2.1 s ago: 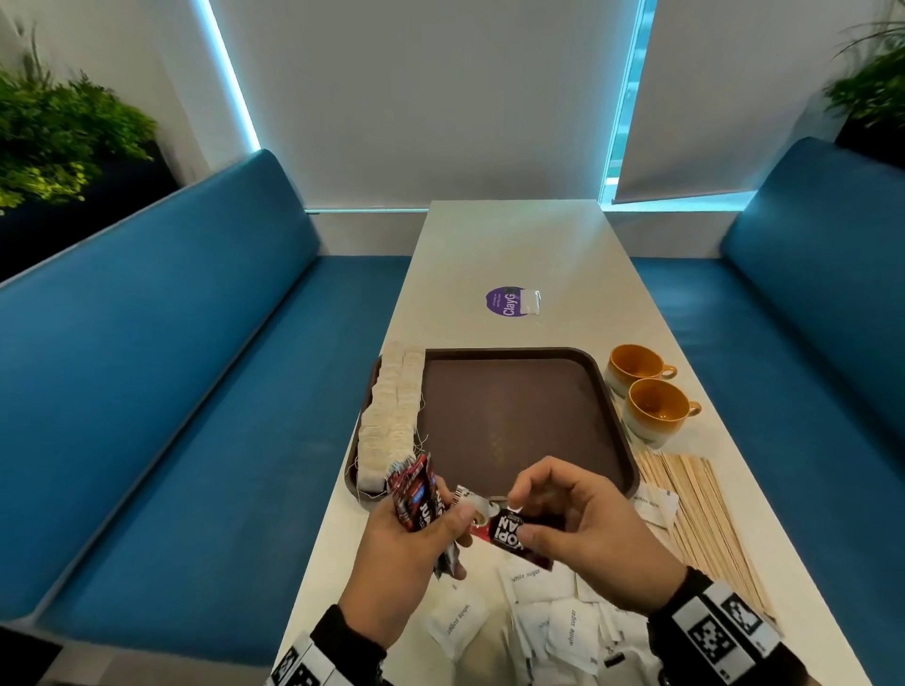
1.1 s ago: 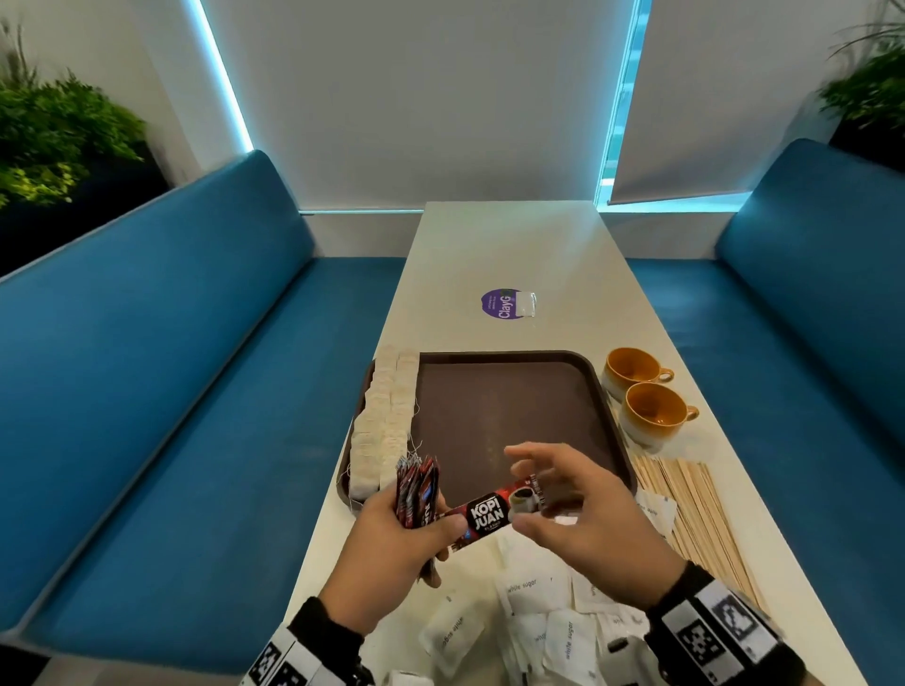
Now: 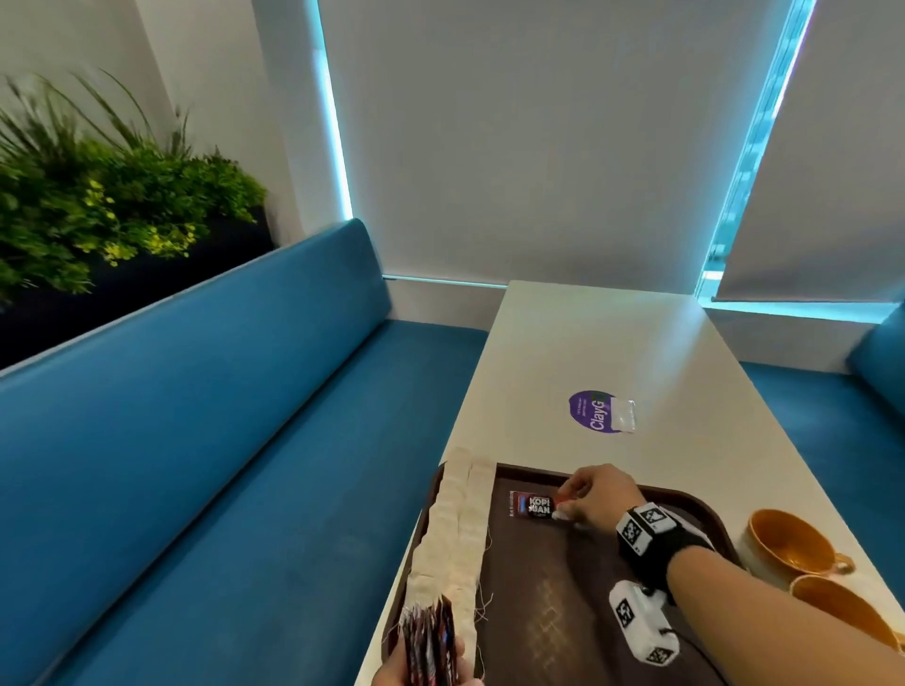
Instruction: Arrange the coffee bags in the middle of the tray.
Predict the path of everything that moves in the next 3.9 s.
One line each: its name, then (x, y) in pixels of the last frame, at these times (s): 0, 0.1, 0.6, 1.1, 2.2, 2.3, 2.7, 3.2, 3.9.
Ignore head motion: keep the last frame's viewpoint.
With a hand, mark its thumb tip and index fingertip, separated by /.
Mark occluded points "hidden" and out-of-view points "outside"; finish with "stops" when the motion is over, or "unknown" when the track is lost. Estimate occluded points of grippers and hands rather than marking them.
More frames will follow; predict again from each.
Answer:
bunch of red and black coffee sachets: hidden hidden hidden hidden hidden outside outside outside (430, 644)
Kopi Juan coffee sachet: hidden hidden hidden hidden hidden outside outside outside (560, 526)

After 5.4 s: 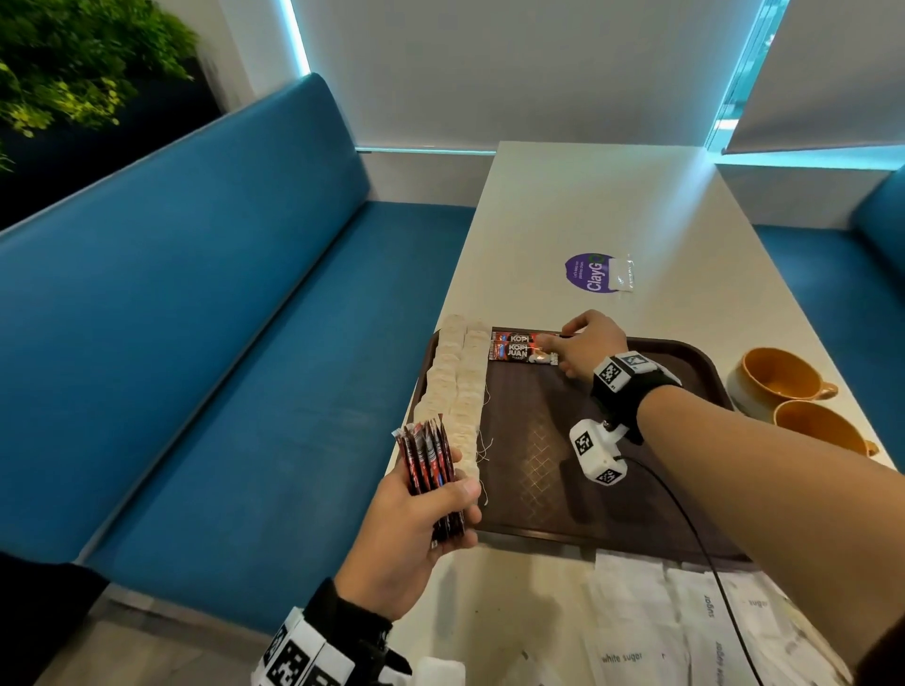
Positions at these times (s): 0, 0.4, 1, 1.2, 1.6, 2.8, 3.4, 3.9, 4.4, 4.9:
bunch of red and black coffee sachets: (431, 478) (451, 489) (486, 589) (494, 602) (444, 567) (416, 482) (412, 484) (422, 487) (474, 544) (477, 605)
Kopi Juan coffee sachet: hidden (480, 476) (539, 545) (556, 550) (578, 564) (528, 362) stops
Kopi Juan coffee sachet: hidden hidden hidden hidden hidden hidden hidden hidden (535, 542) (614, 608)
left hand: (486, 492)/(469, 459) (504, 516)/(502, 474) (557, 597)/(552, 563) (583, 620)/(566, 579) (535, 599)/(497, 569) (458, 486)/(451, 469) (454, 490)/(448, 472) (462, 529)/(471, 485) (528, 580)/(521, 522) (559, 608)/(539, 593)
right hand: (533, 336)/(564, 335) (536, 407)/(545, 407) (579, 634)/(584, 604) (607, 623)/(603, 597) (641, 587)/(631, 562) (543, 365)/(559, 362) (539, 367)/(560, 356) (544, 359)/(556, 362) (568, 549)/(561, 517) (636, 608)/(625, 596)

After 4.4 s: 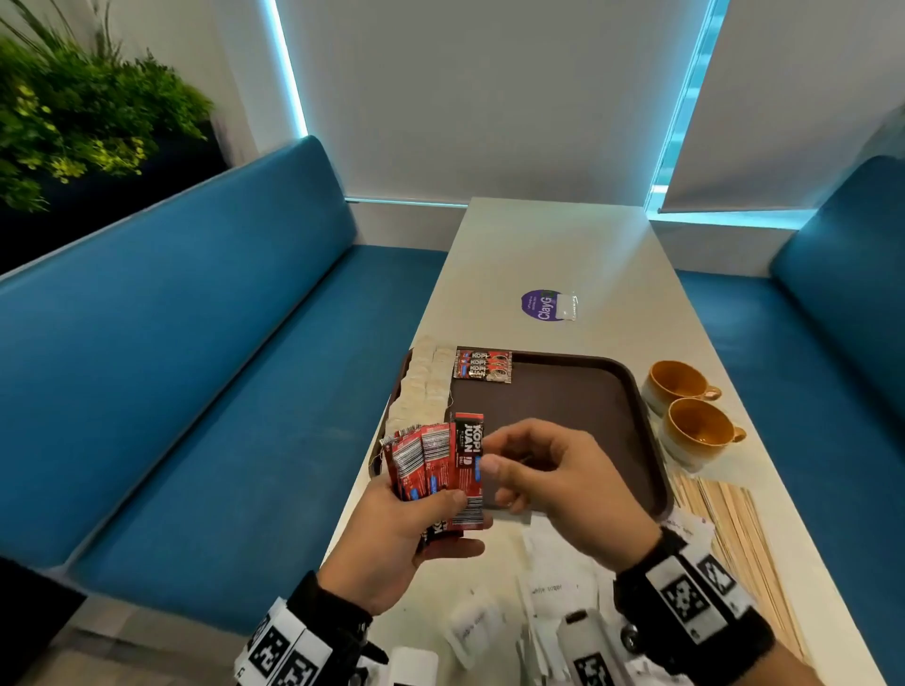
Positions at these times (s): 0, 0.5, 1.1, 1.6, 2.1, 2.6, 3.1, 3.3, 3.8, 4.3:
bunch of red and black coffee sachets: (427, 477) (425, 506) (417, 497) (426, 494) (399, 480) stops
Kopi Juan coffee sachet: (468, 470) (514, 498) (497, 524) (523, 505) (493, 491) (503, 369) (479, 377) stops
left hand: (463, 497)/(462, 464) (478, 500)/(471, 505) (477, 499)/(457, 503) (489, 506)/(459, 509) (457, 494)/(432, 490) (437, 487)/(436, 483) (429, 478)/(428, 471) stops
right hand: (486, 465)/(485, 450) (525, 493)/(520, 490) (502, 543)/(512, 496) (528, 509)/(531, 500) (515, 504)/(518, 502) (520, 377)/(522, 374) (495, 385)/(507, 378) stops

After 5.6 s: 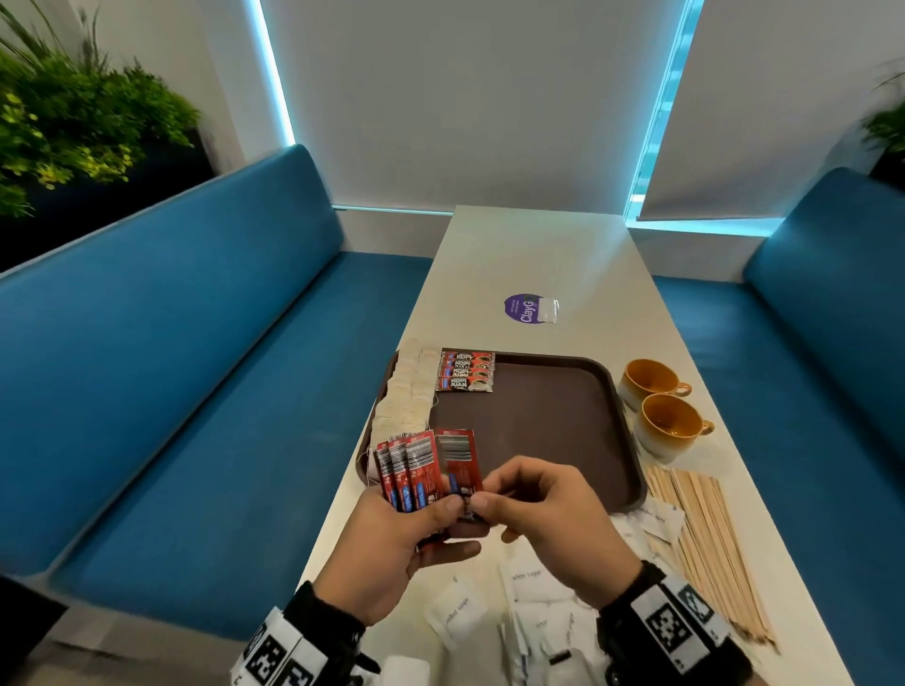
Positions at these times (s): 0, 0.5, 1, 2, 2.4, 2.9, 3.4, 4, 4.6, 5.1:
bunch of red and black coffee sachets: (413, 484) (399, 488) (392, 477) (378, 455) (390, 462) (369, 459) (375, 463) (375, 465) (398, 465) (405, 478)
Kopi Juan coffee sachet: (460, 475) (472, 500) (475, 490) (475, 465) (492, 391) (466, 396) stops
Kopi Juan coffee sachet: hidden hidden hidden hidden hidden hidden hidden hidden (427, 460) (527, 451)
left hand: (460, 503)/(459, 482) (449, 478)/(452, 483) (447, 499)/(431, 483) (444, 471)/(411, 467) (439, 481)/(422, 475) (417, 480)/(405, 472) (419, 481)/(404, 480) (420, 487)/(402, 483) (437, 486)/(443, 466) (444, 472)/(446, 481)
right hand: (474, 502)/(485, 503) (501, 525)/(508, 518) (510, 512)/(509, 478) (504, 471)/(501, 466) (509, 401)/(508, 396) (478, 393)/(485, 390) (478, 397)/(493, 390) (475, 391)/(494, 389) (456, 415)/(464, 412) (519, 470)/(525, 456)

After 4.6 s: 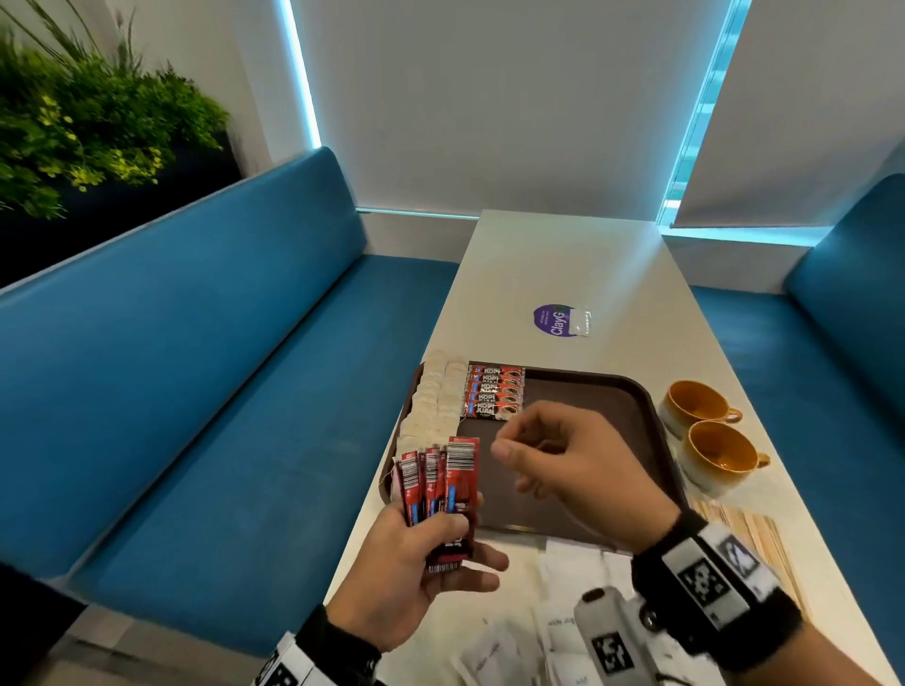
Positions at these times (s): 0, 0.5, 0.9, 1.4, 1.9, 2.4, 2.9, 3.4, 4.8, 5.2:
bunch of red and black coffee sachets: (430, 499) (438, 515) (440, 508) (430, 504) (395, 496) (398, 496) (397, 493) (394, 493) (411, 482) (395, 483)
Kopi Juan coffee sachet: (461, 495) (568, 489) (504, 528) (496, 508) (510, 480) (494, 417) stops
Kopi Juan coffee sachet: hidden hidden hidden hidden hidden hidden hidden hidden (519, 510) (516, 432)
left hand: (472, 526)/(479, 502) (481, 511)/(481, 518) (511, 544)/(478, 524) (512, 542)/(491, 497) (454, 502)/(433, 500) (443, 510)/(439, 493) (440, 506)/(438, 491) (436, 508)/(437, 490) (473, 512)/(461, 504) (450, 500)/(442, 495)
right hand: (496, 449)/(504, 446) (568, 516)/(574, 500) (571, 555)/(536, 547) (530, 546)/(533, 541) (544, 486)/(540, 480) (513, 421)/(516, 415) (510, 424)/(521, 417) (512, 412)/(528, 410) (519, 539)/(522, 496) (517, 453)/(521, 429)

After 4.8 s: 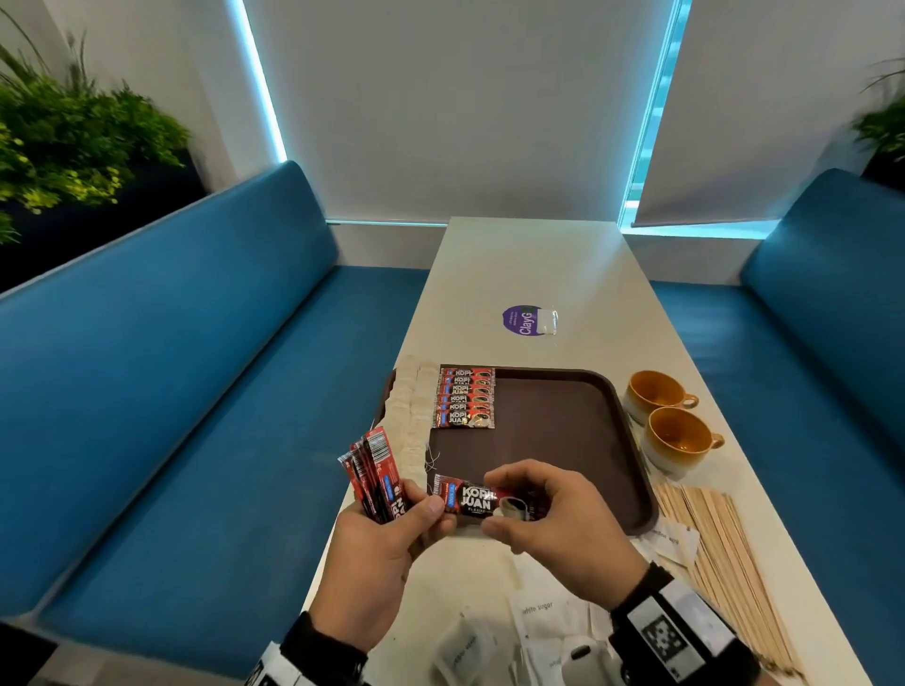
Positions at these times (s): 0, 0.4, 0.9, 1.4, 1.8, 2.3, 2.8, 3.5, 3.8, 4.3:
bunch of red and black coffee sachets: (378, 482) (364, 485) (365, 492) (366, 496) (368, 498) (382, 487) (416, 526) (412, 501) (410, 508) (376, 501)
Kopi Juan coffee sachet: (482, 501) (486, 431) (464, 428) stops
Kopi Juan coffee sachet: hidden hidden hidden hidden hidden (403, 487) (494, 487) (464, 504) (458, 499) (478, 506)
left hand: (438, 506)/(427, 500) (417, 497)/(411, 494) (417, 512)/(409, 506) (416, 516)/(411, 509) (419, 522)/(414, 512) (412, 514)/(429, 484) (468, 529)/(464, 516) (456, 528)/(458, 504) (473, 527)/(471, 508) (444, 518)/(417, 517)
right hand: (484, 529)/(485, 487) (485, 449)/(489, 426) (465, 441)/(464, 418) (462, 444)/(465, 418) (461, 443)/(469, 419) (451, 424)/(455, 411) (492, 488)/(497, 481) (499, 498)/(507, 496) (484, 524)/(491, 518) (481, 522)/(475, 486)

